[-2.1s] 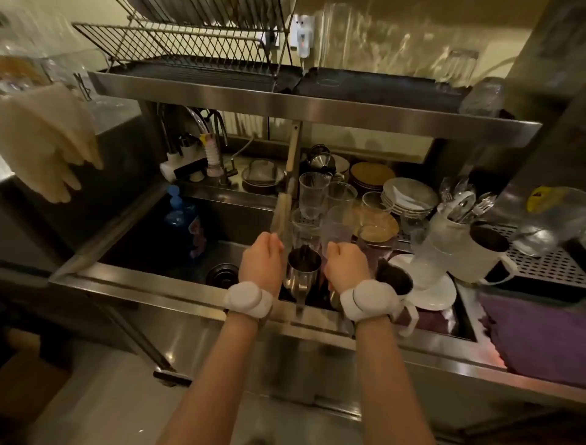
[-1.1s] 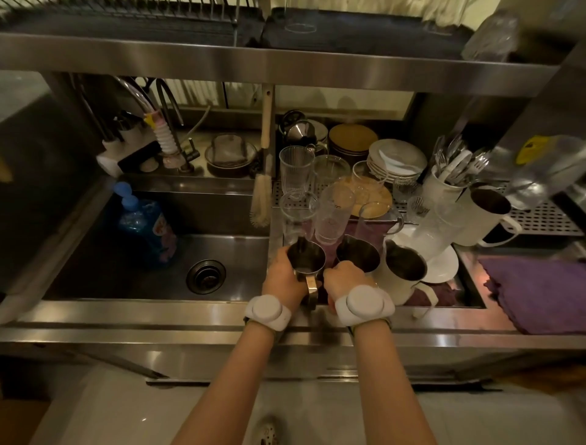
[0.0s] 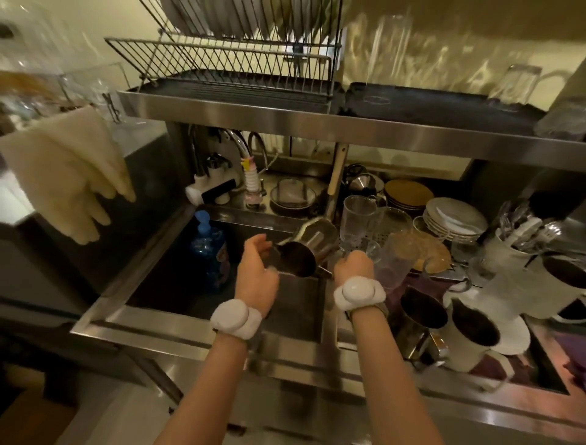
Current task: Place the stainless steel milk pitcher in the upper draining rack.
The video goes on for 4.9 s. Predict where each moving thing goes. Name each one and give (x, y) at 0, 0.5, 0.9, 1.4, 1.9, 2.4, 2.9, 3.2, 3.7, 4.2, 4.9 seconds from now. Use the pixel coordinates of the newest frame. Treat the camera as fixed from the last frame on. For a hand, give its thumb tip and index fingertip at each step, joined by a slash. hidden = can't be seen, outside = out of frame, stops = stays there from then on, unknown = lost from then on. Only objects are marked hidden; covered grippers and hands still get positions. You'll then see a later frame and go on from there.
small stainless steel milk pitcher: (306, 250) (302, 255) (309, 234) (219, 131) outside outside outside (130, 8) (141, 22) (143, 28) (146, 29)
left hand: (275, 264)/(268, 233) (319, 257)/(277, 210) (285, 194)/(281, 190) (179, 98)/(174, 81) outside outside outside (136, 22)/outside (151, 49)/(110, 19) (155, 52)/(119, 22) (153, 52)/(119, 21)
right hand: (345, 261)/(341, 272) (333, 235)/(332, 248) (329, 197)/(324, 223) (248, 123)/(245, 156) outside outside (153, 2)/(152, 16) (162, 11)/(168, 27) (167, 20)/(170, 32) (167, 33)/(176, 43) (171, 32)/(180, 47)

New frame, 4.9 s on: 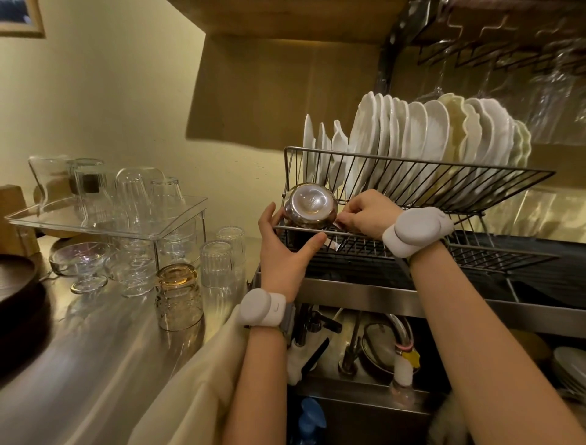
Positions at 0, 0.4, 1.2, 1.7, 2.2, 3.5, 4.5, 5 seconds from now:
small stainless steel milk pitcher: (309, 210) (309, 210) (289, 206) stops
left hand: (321, 236)/(276, 201) (327, 235)/(272, 193) (376, 259)/(369, 240) outside outside outside outside outside
right hand: (336, 213)/(338, 225) (344, 197)/(340, 212) (451, 220)/(451, 212) outside outside outside outside outside

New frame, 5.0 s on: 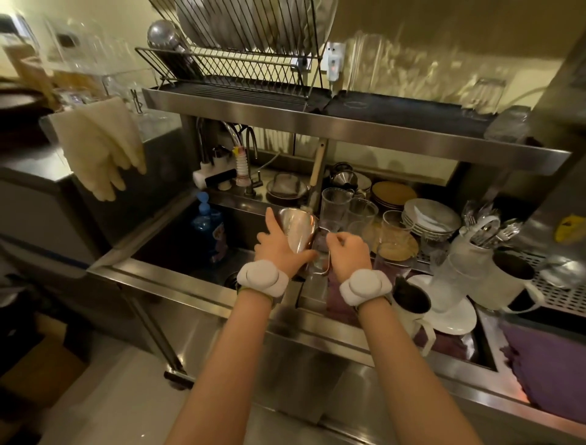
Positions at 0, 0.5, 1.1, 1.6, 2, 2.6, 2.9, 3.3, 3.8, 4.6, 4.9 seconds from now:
large stainless steel milk pitcher: (298, 237) (235, 148) outside outside outside (159, 9) (167, 20) (179, 28) (177, 28) (168, 24) (178, 25)
left hand: (314, 253)/(267, 208) (270, 184)/(216, 126) (174, 37)/outside outside outside (169, 12)/(164, 1) (178, 23)/(174, 14) (184, 30)/(182, 22) (183, 34)/(178, 21) (184, 58)/(179, 34) (182, 22)/(178, 11)
right hand: (331, 234)/(329, 251) (278, 148)/(271, 163) outside outside (202, 17)/(196, 18) (208, 34)/(203, 35) (209, 43)/(206, 43) (216, 50)/(219, 52) (222, 43)/(219, 50) (220, 38)/(208, 53) (225, 46)/(226, 59)

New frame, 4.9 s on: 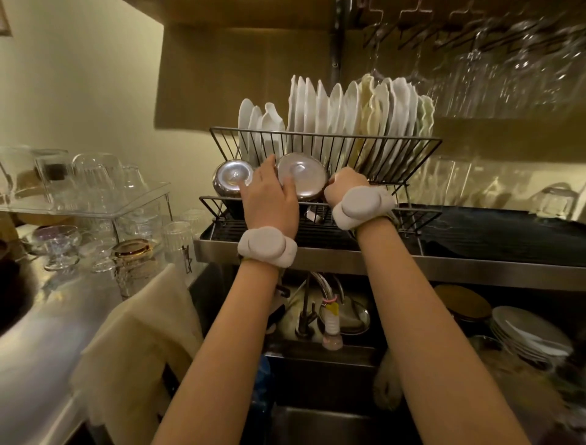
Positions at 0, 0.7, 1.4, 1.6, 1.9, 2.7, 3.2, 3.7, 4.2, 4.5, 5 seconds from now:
large stainless steel milk pitcher: (302, 180) (294, 178) (294, 179) (295, 179) (295, 179) (296, 180) (294, 180) (295, 180) (291, 185) stops
left hand: (289, 170)/(274, 155) (278, 181)/(272, 172) (273, 182)/(265, 156) (269, 182)/(265, 157) (272, 185)/(269, 159) (272, 183)/(266, 157) (273, 187)/(267, 162) (273, 186)/(269, 160) (311, 205)/(316, 193) (368, 228)/(374, 214) (527, 316)/(525, 300)
right hand: (332, 189)/(331, 203) (318, 187)/(321, 198) (316, 183)/(323, 198) (320, 179)/(323, 198) (327, 184)/(326, 197) (327, 192)/(327, 204) (323, 186)/(322, 197) (332, 184)/(326, 195) (363, 174)/(350, 178) (415, 193)/(399, 200) (562, 277)/(546, 289)

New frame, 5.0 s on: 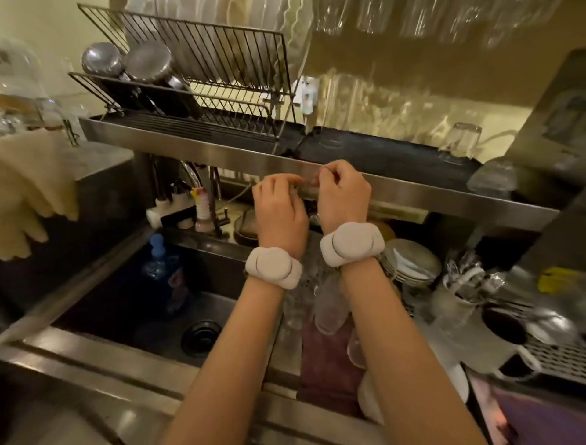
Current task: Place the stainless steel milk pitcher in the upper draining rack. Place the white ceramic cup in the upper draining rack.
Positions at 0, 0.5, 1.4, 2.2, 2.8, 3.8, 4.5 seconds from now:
white cup with spout and handle: (370, 399) (370, 399) (395, 383) (397, 383) (387, 391) (341, 315) (280, 196)
left hand: (290, 194)/(298, 184) (345, 299)/(355, 285) (407, 415)/(382, 346) (402, 412)/(403, 361) (405, 421)/(391, 365) (369, 338)/(319, 269) (285, 178)/(235, 140)
right hand: (327, 166)/(316, 176) (390, 271)/(388, 302) (431, 429)/(425, 431) (431, 433)/(421, 438) (414, 419)/(415, 419) (391, 313)/(388, 327) (323, 168)/(322, 203)

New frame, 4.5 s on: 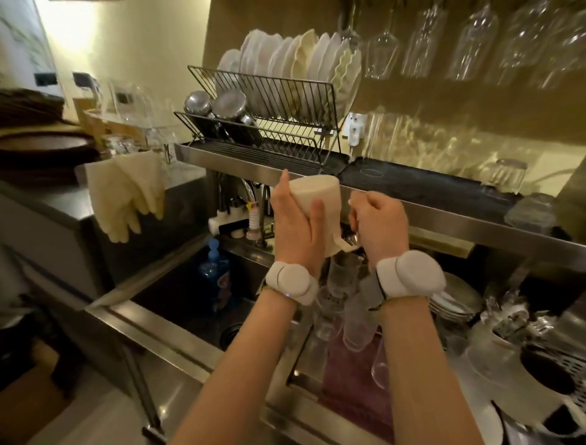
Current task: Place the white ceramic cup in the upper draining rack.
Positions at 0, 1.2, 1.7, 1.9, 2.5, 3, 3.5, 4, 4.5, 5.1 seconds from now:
white cup with spout and handle: (318, 211) (251, 85) (261, 103) (266, 108) (275, 120) stops
left hand: (322, 196)/(288, 167) (232, 74)/(234, 64) (233, 85)/(232, 79) (242, 90)/(240, 85) (261, 112)/(254, 94) (248, 119)/(243, 94) (252, 120)/(252, 100) (257, 128)/(259, 112) (302, 169)/(312, 159) (457, 275)/(464, 261)
right hand: (354, 191)/(350, 218) (278, 103)/(271, 104) (282, 116)/(282, 120) (284, 119)/(284, 125) (290, 133)/(298, 138) (287, 131)/(296, 137) (285, 128)/(290, 135) (290, 112)/(287, 123) (337, 134)/(330, 146) (503, 246)/(486, 257)

